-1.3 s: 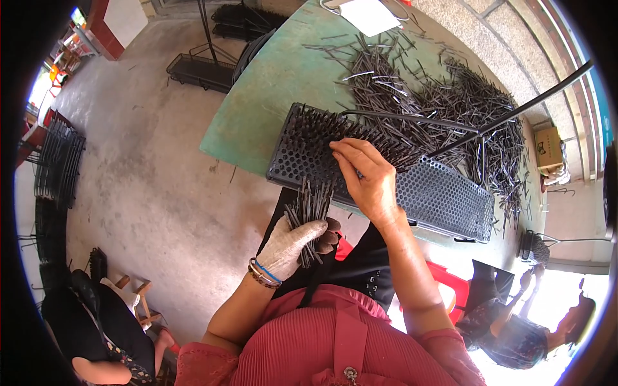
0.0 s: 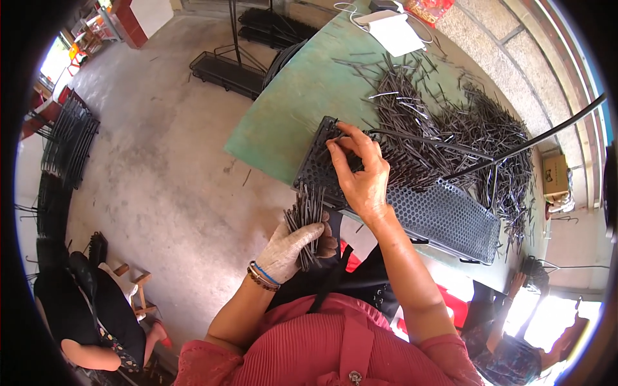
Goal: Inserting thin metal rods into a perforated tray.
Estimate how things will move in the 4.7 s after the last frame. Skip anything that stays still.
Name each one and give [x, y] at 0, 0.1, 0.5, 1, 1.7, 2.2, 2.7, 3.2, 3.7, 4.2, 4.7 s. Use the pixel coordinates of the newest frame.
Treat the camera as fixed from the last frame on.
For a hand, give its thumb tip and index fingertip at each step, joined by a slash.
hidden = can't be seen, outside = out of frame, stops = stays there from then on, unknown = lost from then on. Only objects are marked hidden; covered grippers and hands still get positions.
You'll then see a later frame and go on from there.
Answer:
few thin dark metal rods: hidden hidden hidden hidden hidden hidden [332, 194] [342, 158] [351, 162] [345, 166] [343, 169]
right hand: [333, 149]/[341, 126] [330, 150]/[336, 127] [322, 155]/[322, 140] [320, 187]/[324, 173] [341, 144]/[347, 130] [329, 160]/[330, 149] [342, 173]/[340, 173] [362, 144]/[362, 139] [367, 157]/[368, 149] [353, 170]/[356, 162] [353, 173]/[357, 167]

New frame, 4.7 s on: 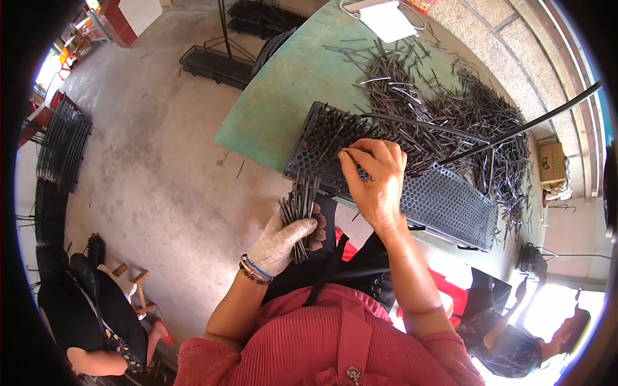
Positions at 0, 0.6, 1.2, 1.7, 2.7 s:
bundle of thin dark metal rods: [298, 213] [298, 214] [280, 204] [296, 207] [291, 206]
left hand: [310, 221]/[316, 210] [311, 224]/[317, 210] [295, 210]/[298, 203] [307, 213]/[316, 203] [305, 211]/[310, 206]
right hand: [346, 158]/[349, 152] [345, 152]/[348, 144] [329, 177]/[319, 157] [347, 136]/[349, 127] [328, 149]/[328, 134]

